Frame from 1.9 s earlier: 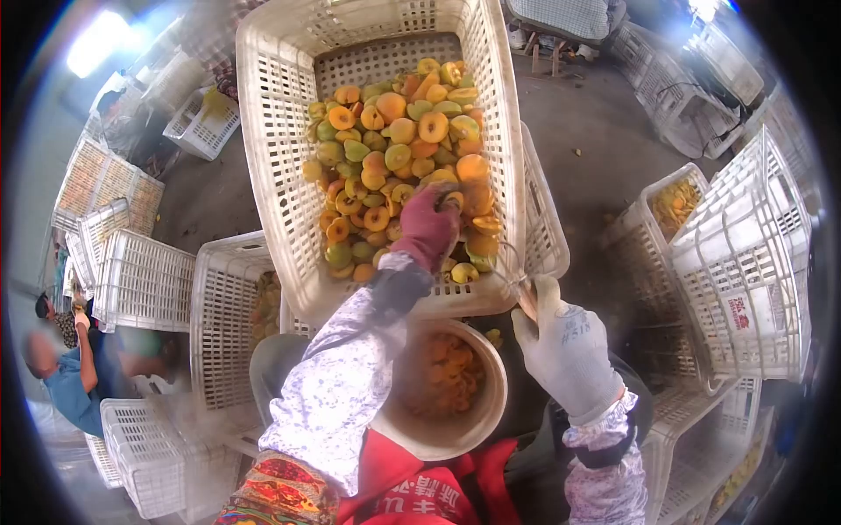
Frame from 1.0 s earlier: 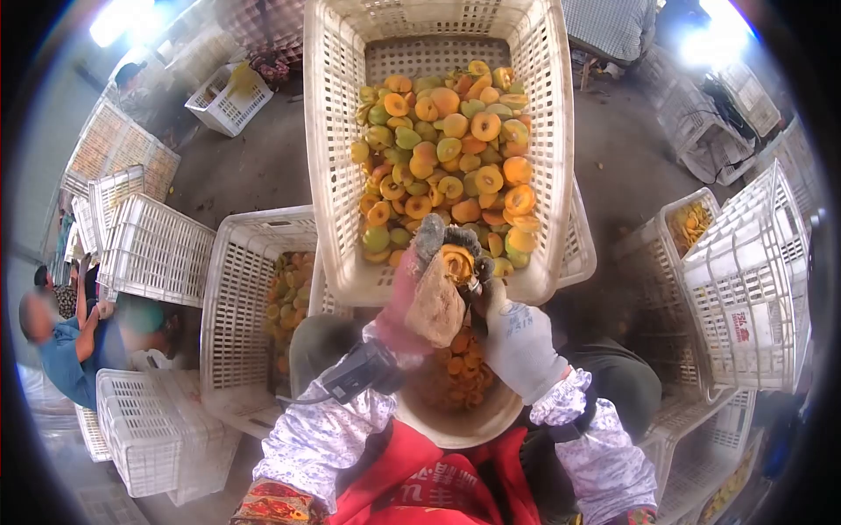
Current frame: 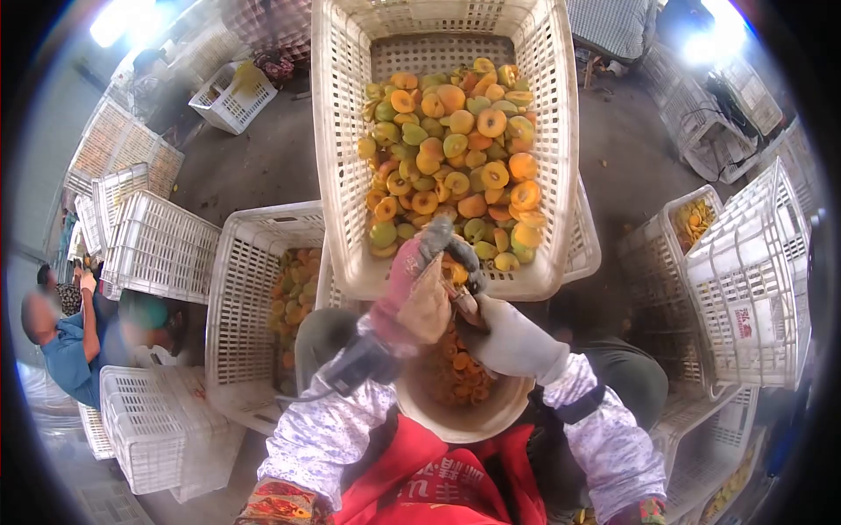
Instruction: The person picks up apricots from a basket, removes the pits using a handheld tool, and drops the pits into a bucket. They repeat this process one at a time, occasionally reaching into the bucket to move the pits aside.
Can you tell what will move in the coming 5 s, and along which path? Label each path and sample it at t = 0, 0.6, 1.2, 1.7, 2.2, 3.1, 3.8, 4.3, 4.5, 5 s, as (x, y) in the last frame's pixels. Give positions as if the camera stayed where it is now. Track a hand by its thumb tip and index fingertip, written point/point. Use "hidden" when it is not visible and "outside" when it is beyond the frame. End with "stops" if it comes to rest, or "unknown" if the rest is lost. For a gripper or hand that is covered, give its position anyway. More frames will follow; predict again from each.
metal loop pitting tool with wooden handle: (463, 299) (461, 357) (590, 276) (535, 275) (473, 281) (485, 357) (627, 232) (621, 226) (593, 241) (468, 278)
yellow-orange apricot half: (453, 272) (323, 272) hidden hidden hidden hidden hidden hidden hidden hidden
yellow apricot half: hidden hidden (530, 219) (503, 247) (453, 261) (296, 280) hidden hidden hidden hidden
orange apricot half: hidden hidden hidden (532, 261) (532, 261) (532, 261) (538, 258) (533, 257) (525, 256) (450, 254)
left hand: (438, 222)/(469, 258) (306, 248)/(327, 244) (533, 233)/(524, 211) (487, 259)/(502, 229) (440, 239)/(467, 222) (301, 270)/(292, 248) (531, 276)/(529, 250) (527, 264)/(527, 237) (529, 264)/(530, 245) (440, 254)/(456, 231)
right hand: (458, 322)/(457, 319) (471, 380)/(482, 362) (585, 288)/(597, 281) (532, 302)/(548, 293) (480, 320)/(494, 281) (494, 372)/(505, 359) (610, 262)/(621, 248) (606, 255)/(614, 245) (584, 272)/(592, 252) (475, 310)/(486, 281)

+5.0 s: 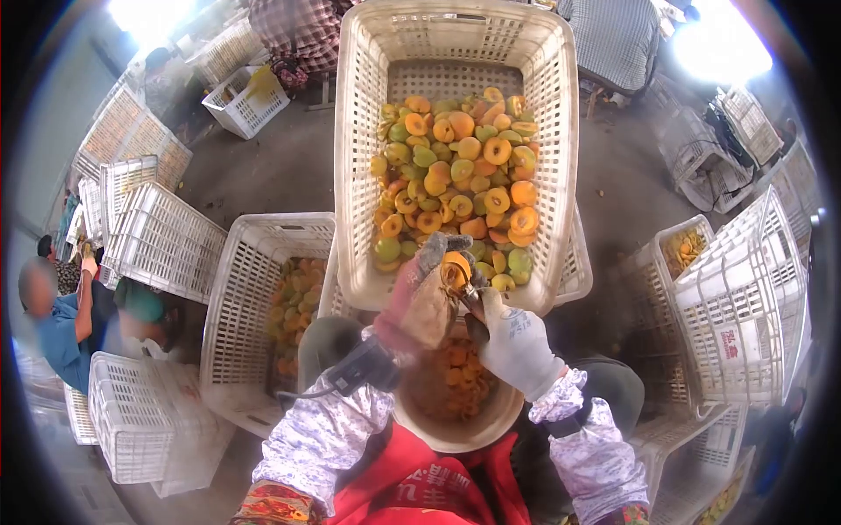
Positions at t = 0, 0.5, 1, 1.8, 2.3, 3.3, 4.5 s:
metal loop pitting tool with wooden handle: (469, 293) (449, 292) (459, 313) (454, 314) (462, 320) (500, 367) (494, 290)
orange apricot half: (455, 269) (429, 269) (445, 290) (441, 287) (446, 290) hidden hidden
large orange apricot half: (524, 220) (524, 220) (524, 220) (524, 220) (524, 220) (526, 219) (467, 270)
left hand: (446, 269)/(461, 249) (409, 251)/(433, 246) (438, 289)/(447, 260) (427, 255)/(448, 265) (452, 257)/(467, 275) (531, 244)/(525, 219) (447, 271)/(451, 246)
right hand: (473, 323)/(485, 297) (456, 325)/(466, 298) (462, 340)/(469, 318) (454, 337)/(456, 310) (459, 358)/(457, 353) (507, 384)/(509, 374) (500, 315)/(511, 298)

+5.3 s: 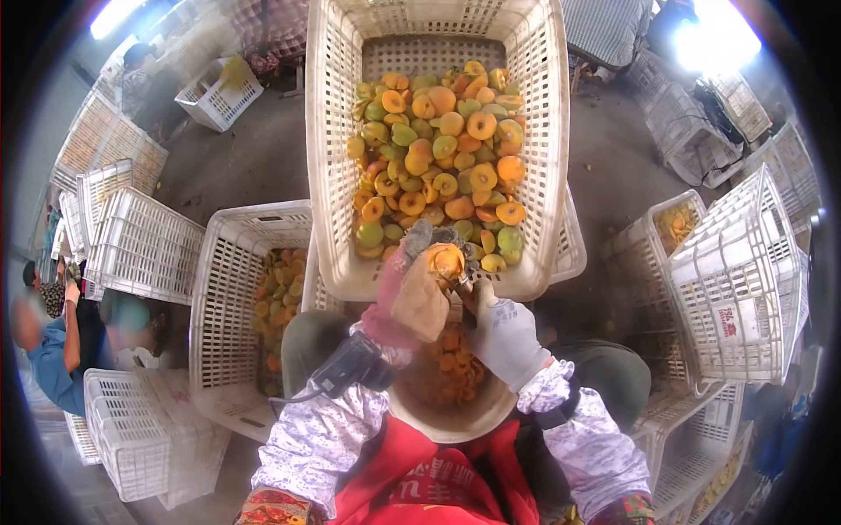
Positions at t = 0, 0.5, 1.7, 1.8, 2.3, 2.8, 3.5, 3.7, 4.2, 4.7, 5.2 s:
metal loop pitting tool with wooden handle: (465, 286) (459, 287) (475, 366) (481, 355) (535, 299) (475, 282) (465, 296) (462, 300) (472, 355) (513, 296) (472, 280)
orange apricot half: (510, 213) (510, 213) (510, 213) (510, 213) (489, 212) (454, 264) (446, 277) (444, 277) hidden hidden hidden
left hand: (412, 235)/(452, 241) (413, 223)/(438, 228) (392, 245)/(388, 213) (485, 235)/(484, 203) (465, 209)/(475, 199) (479, 282)/(485, 250) (441, 250)/(457, 239) (461, 267)/(471, 255) (296, 275)/(282, 244) (452, 203)/(446, 175) (445, 241)/(477, 234)
right hand: (458, 322)/(477, 298) (455, 313)/(466, 291) (491, 379)/(496, 371) (496, 365)/(501, 361) (546, 318)/(555, 312) (485, 317)/(496, 285) (464, 333)/(467, 319) (459, 342)/(462, 349) (486, 370)/(496, 356) (526, 317)/(536, 306) (483, 312)/(492, 285)

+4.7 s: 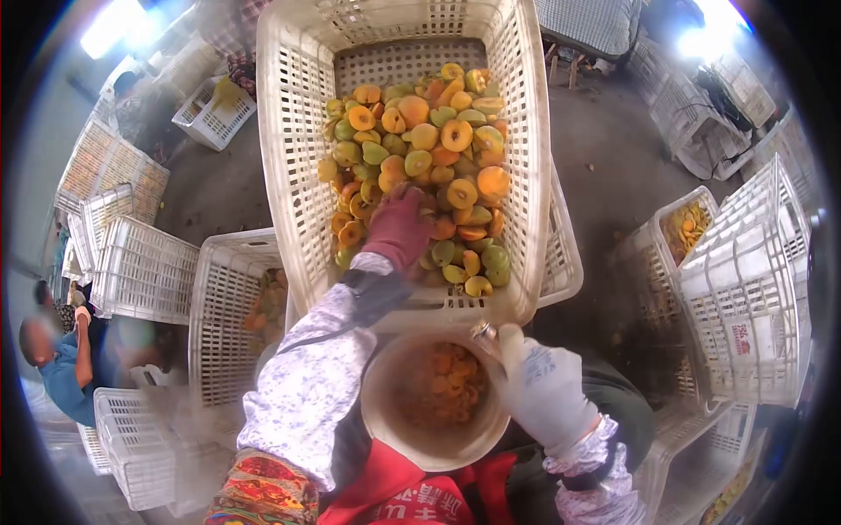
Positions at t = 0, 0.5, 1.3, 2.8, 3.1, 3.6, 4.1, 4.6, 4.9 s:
metal loop pitting tool with wooden handle: (484, 333) (435, 318) (416, 337) (467, 304) (446, 309) (428, 331) (416, 346) (435, 403) (435, 400)
yellow-orange apricot half: (461, 193) (461, 193) (461, 193) (438, 273) (428, 289) (413, 304) (399, 326) (280, 328) hidden
left hand: (430, 223)/(421, 193) (387, 287)/(430, 272) (381, 280)/(400, 269) (416, 273)/(437, 258) (416, 281)/(439, 274) (384, 271)/(414, 277) (377, 271)/(407, 296) (258, 296)/(279, 299) (337, 249)/(327, 220)
right hand: (498, 357)/(510, 344) (449, 351)/(457, 323) (420, 371)/(429, 354) (474, 341)/(489, 318) (456, 349)/(468, 315) (435, 364)/(442, 348) (418, 391)/(414, 374) (445, 415)/(453, 405) (456, 413)/(461, 403)

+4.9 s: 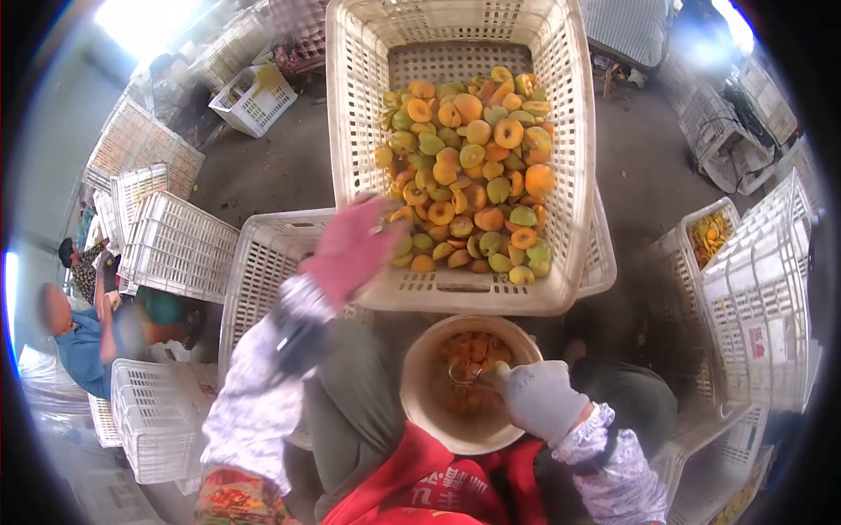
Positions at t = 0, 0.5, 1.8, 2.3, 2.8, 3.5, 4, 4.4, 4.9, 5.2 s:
metal loop pitting tool with wooden handle: (481, 377) (516, 299) (484, 309) (472, 333) (463, 385) (504, 310) (524, 285) (513, 278) (485, 289) (472, 294)
yellow-green apricot half: hidden (422, 195) (471, 282) (464, 302) (367, 306) hidden hidden hidden hidden hidden
yellow apricot half: hidden hidden hidden hidden hidden hidden hidden (439, 202) (478, 247) (462, 261)
left hand: (400, 226)/(390, 200) (417, 190)/(421, 187) (455, 243)/(476, 252) (449, 262)/(459, 280) (350, 262)/(368, 275) (420, 190)/(407, 186) (425, 196)/(402, 186) (433, 209)/(424, 194) (483, 271)/(480, 224) (463, 257)/(474, 235)
right hand: (500, 390)/(506, 380) (522, 325)/(532, 313) (482, 341)/(482, 318) (460, 370)/(453, 359) (473, 404)/(477, 401) (514, 339)/(523, 308) (517, 315)/(531, 291) (508, 312)/(519, 292) (487, 316)/(499, 289) (482, 323)/(489, 295)

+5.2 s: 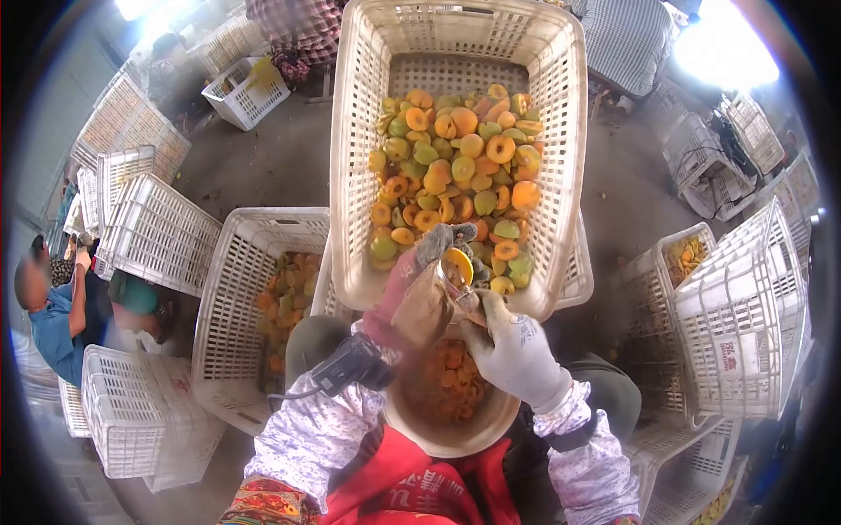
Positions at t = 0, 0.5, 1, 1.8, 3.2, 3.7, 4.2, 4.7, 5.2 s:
metal loop pitting tool with wooden handle: (463, 298) (468, 294) (471, 314) (470, 318) (468, 323) (462, 334) (477, 368) (561, 294) (486, 299)
yellow apricot half: (456, 265) (449, 269) (458, 287) (462, 286) (460, 295) (451, 291) hidden hidden hidden
green apricot half: hidden hidden hidden hidden hidden hidden hidden (475, 241) (465, 280)
left hand: (458, 262)/(468, 242) (427, 232)/(462, 239) (457, 238)/(477, 250) (448, 247)/(470, 262) (440, 248)/(466, 272) (428, 240)/(453, 270) (355, 275)/(355, 240) (477, 254)/(471, 231) (465, 298)/(475, 278)
right hand: (471, 325)/(478, 299) (476, 320)/(483, 288) (473, 334)/(484, 306) (465, 347)/(467, 335) (464, 352)/(465, 337) (456, 371)/(460, 383) (493, 387)/(504, 376) (556, 319)/(569, 300) (490, 329)/(504, 298)

